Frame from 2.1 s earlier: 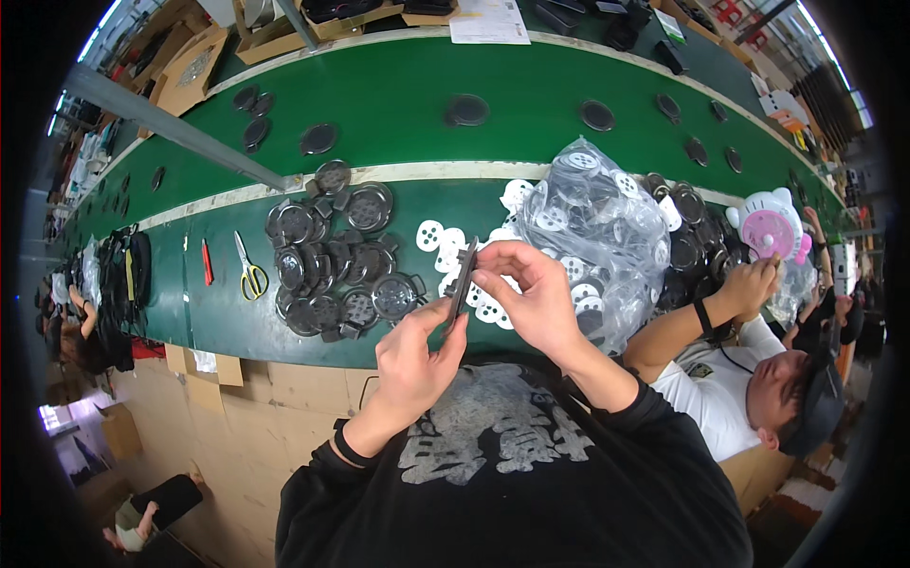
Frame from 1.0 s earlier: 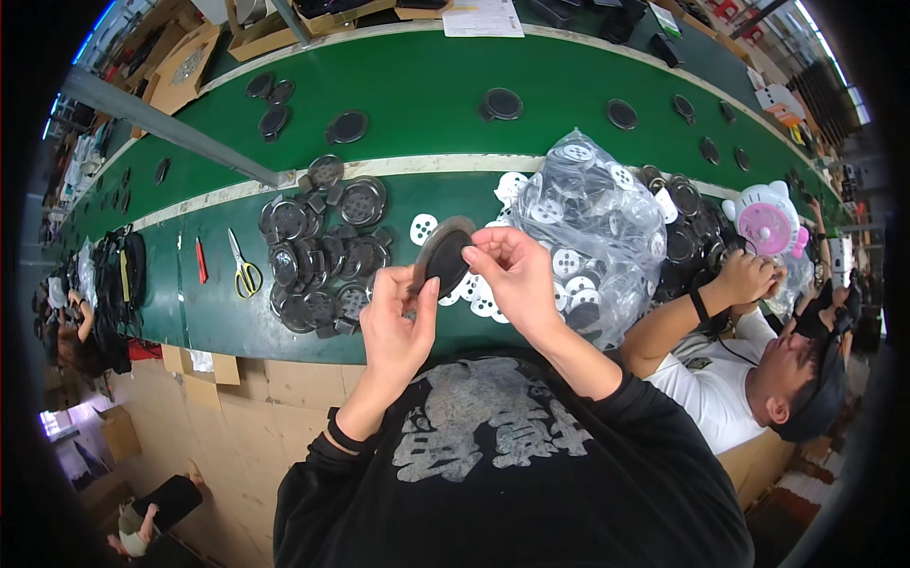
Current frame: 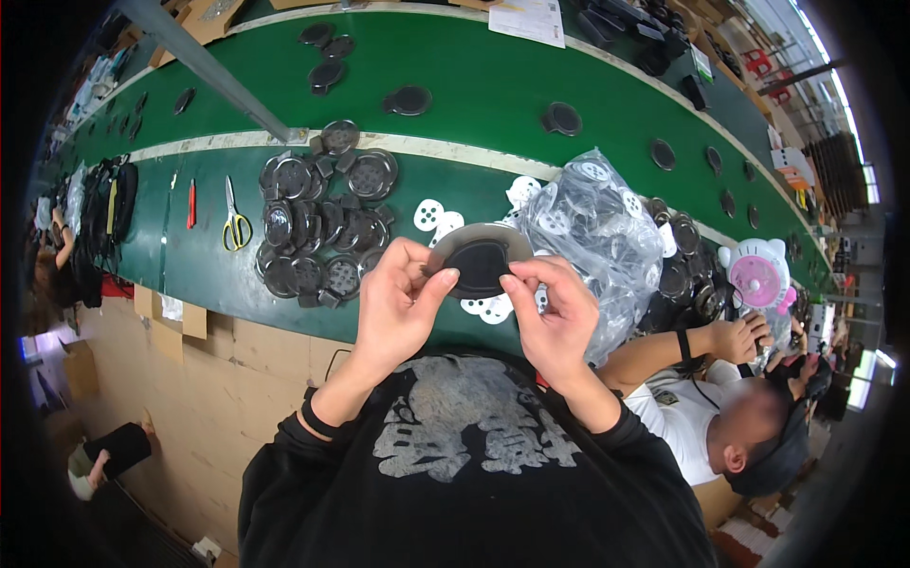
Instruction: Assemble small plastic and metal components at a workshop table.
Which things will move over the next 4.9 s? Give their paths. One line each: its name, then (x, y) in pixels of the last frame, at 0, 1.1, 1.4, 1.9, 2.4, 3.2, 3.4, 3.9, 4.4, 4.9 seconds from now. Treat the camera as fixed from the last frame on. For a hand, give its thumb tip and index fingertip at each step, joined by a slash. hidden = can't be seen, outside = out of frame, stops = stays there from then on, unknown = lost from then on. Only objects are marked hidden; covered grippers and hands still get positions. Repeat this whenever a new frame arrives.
smoky plastic lid with black pad: (479, 261) (473, 262) (473, 264) (474, 264) (476, 265) (473, 266) (475, 269) (465, 265) (467, 216) (563, 116)
left hand: (449, 273)/(435, 271) (456, 271)/(438, 267) (455, 271)/(437, 268) (454, 273)/(440, 269) (455, 273)/(439, 269) (444, 275)/(434, 265) (447, 273)/(439, 260) (438, 266)/(425, 261) (416, 278)/(392, 240) (422, 293)/(411, 259)
right hand: (506, 282)/(514, 269) (514, 267)/(544, 259) (513, 265)/(541, 259) (513, 264)/(539, 261) (513, 265)/(540, 263) (513, 257)/(546, 222) (500, 270)/(500, 278) (475, 281)/(500, 302) (484, 232)/(482, 240) (524, 232)/(516, 222)

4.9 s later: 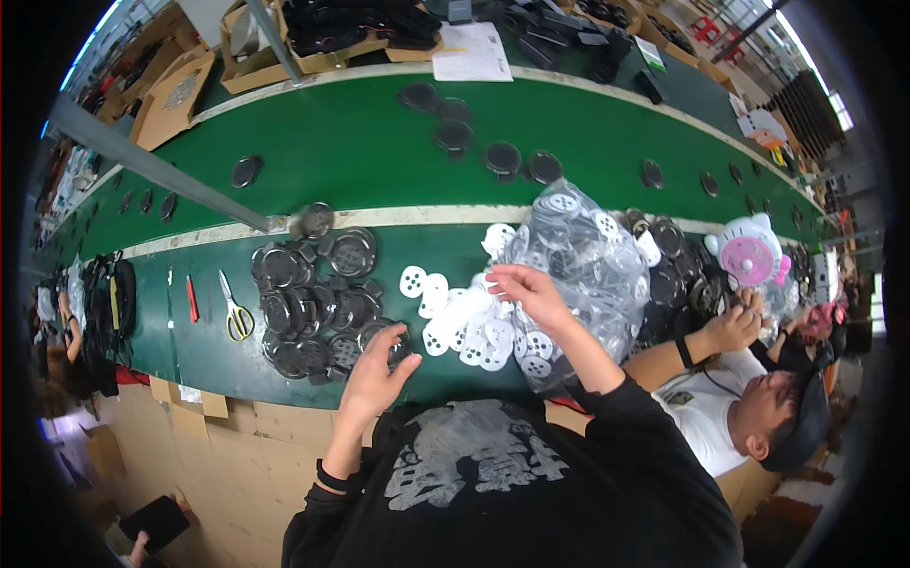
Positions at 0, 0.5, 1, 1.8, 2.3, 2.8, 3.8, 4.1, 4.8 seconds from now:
round black adhesive pad: hidden hidden hidden hidden (474, 367) (447, 379) (449, 383) (465, 384) (478, 376)
white backing paper with holes: hidden hidden hidden hidden (474, 367) (447, 379) (449, 383) (457, 381) (477, 375)
left hand: (416, 359)/(400, 329) (429, 366)/(411, 340) (401, 372)/(387, 350) (438, 371)/(427, 342) (458, 371)/(452, 331) (433, 373)/(423, 340) (436, 376)/(418, 344) (447, 370)/(449, 363) (456, 405)/(461, 395)
right hand: (500, 281)/(493, 271) (598, 291)/(598, 289) (404, 220)/(401, 216) (652, 316)/(659, 301) (506, 371)/(509, 338) (484, 390)/(466, 381) (488, 402)/(476, 389) (474, 406)/(473, 389) (479, 404)/(480, 396)

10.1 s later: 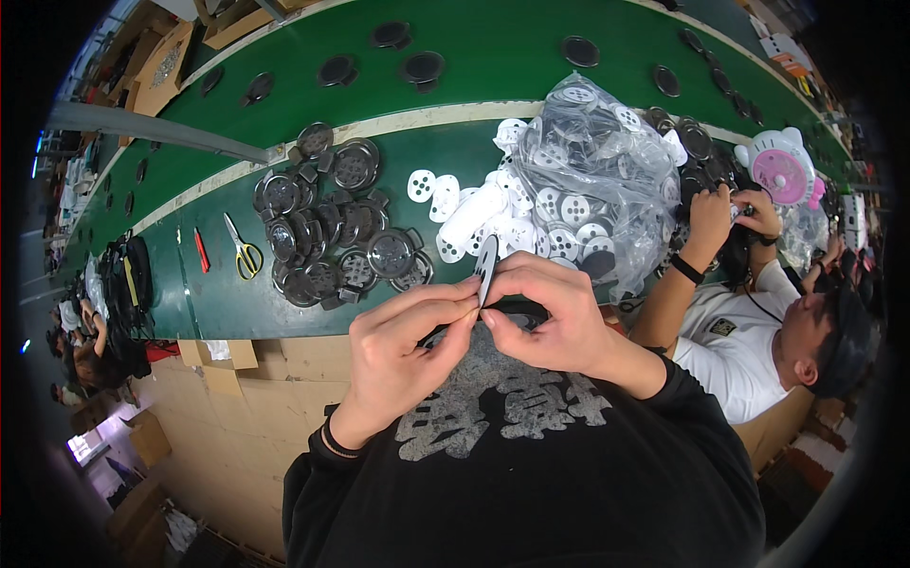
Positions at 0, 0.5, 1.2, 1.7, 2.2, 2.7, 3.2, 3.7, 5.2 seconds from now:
round black adhesive pad: (488, 270) (488, 270) (487, 271) (487, 269) (486, 267) (483, 250) (529, 233) (507, 266) (565, 208)
white backing paper with holes: (485, 268) (485, 269) (484, 269) (484, 267) (483, 265) (480, 249) (445, 211) hidden hidden
left hand: (466, 313)/(469, 299) (468, 314)/(469, 300) (466, 314)/(467, 301) (467, 313)/(466, 302) (464, 310)/(463, 300) (461, 286)/(461, 273) (433, 212)/(430, 209) (468, 264)/(473, 249) (389, 268)/(371, 244)
right hand: (491, 313)/(496, 299) (492, 314)/(497, 300) (492, 315)/(496, 301) (491, 313)/(496, 299) (488, 314)/(493, 297) (496, 285)/(501, 276) (555, 245)/(552, 250) (545, 257)/(535, 266) (580, 221)/(580, 226)

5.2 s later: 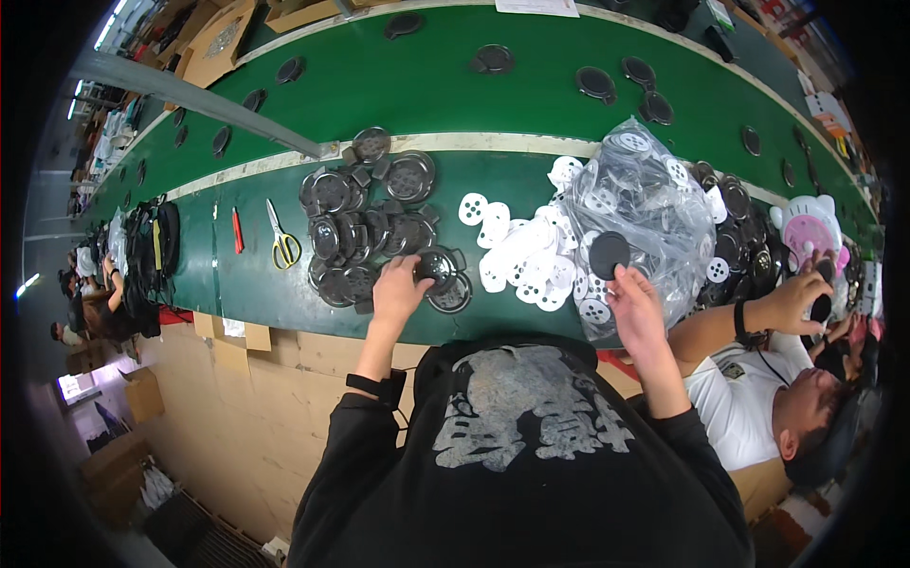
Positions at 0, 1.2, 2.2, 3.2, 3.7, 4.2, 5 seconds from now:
round black adhesive pad: (610, 256) (557, 363) (571, 330) (567, 360) (567, 364) (574, 354) (583, 347)
smoky translucent plastic lid: (432, 268) (493, 293) (548, 339) (574, 348) (577, 354) (576, 351) (569, 345)
left hand: (428, 282)/(414, 256) (465, 305)/(453, 268) (487, 364)/(499, 284) (515, 376)/(523, 346) (520, 384)/(529, 349) (523, 384)/(535, 349) (531, 388)/(537, 347)
right hand: (622, 270)/(621, 275) (569, 359)/(564, 349) (581, 324)/(568, 315) (582, 358)/(578, 340) (582, 361)/(581, 345) (579, 359)/(578, 338) (580, 354)/(580, 337)

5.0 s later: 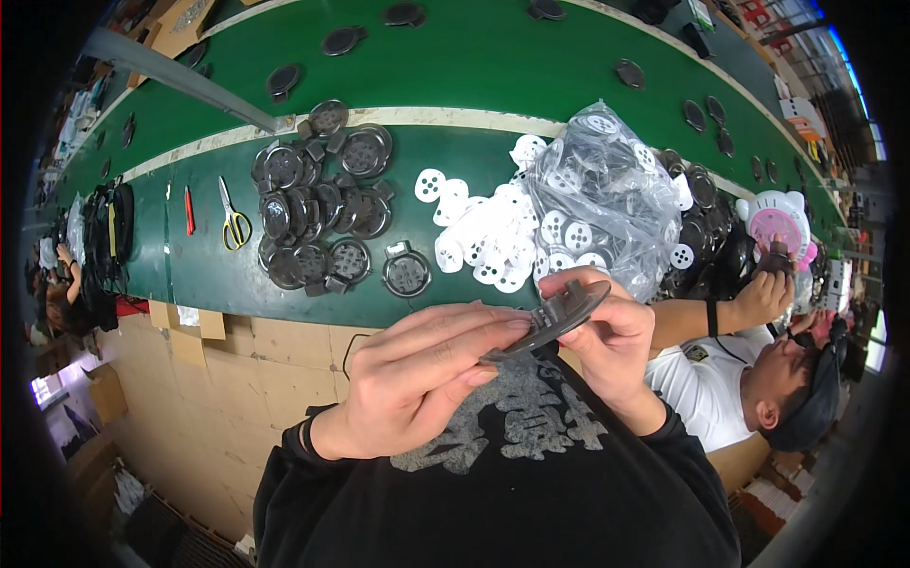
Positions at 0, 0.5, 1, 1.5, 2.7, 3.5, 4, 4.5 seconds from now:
round black adhesive pad: (555, 327) (553, 328) (524, 316) (507, 297) (501, 287) (502, 288) (506, 295) (495, 279)
smoky translucent plastic lid: (553, 318) (550, 319) (520, 298) (506, 286) (498, 282) (499, 283) (502, 284) (496, 277)
left hand: (499, 372)/(504, 326) (494, 364)/(510, 321) (472, 339)/(468, 329) (465, 296)/(456, 267) (459, 287)/(449, 276) (463, 287)/(458, 272) (462, 306)/(453, 281) (444, 270)/(448, 254)
right hand: (550, 335)/(550, 316) (547, 330)/(551, 313) (543, 325)/(551, 310) (532, 304)/(542, 301) (529, 293)/(545, 288) (531, 294)/(552, 292) (535, 294)/(560, 294) (530, 280)/(532, 263)

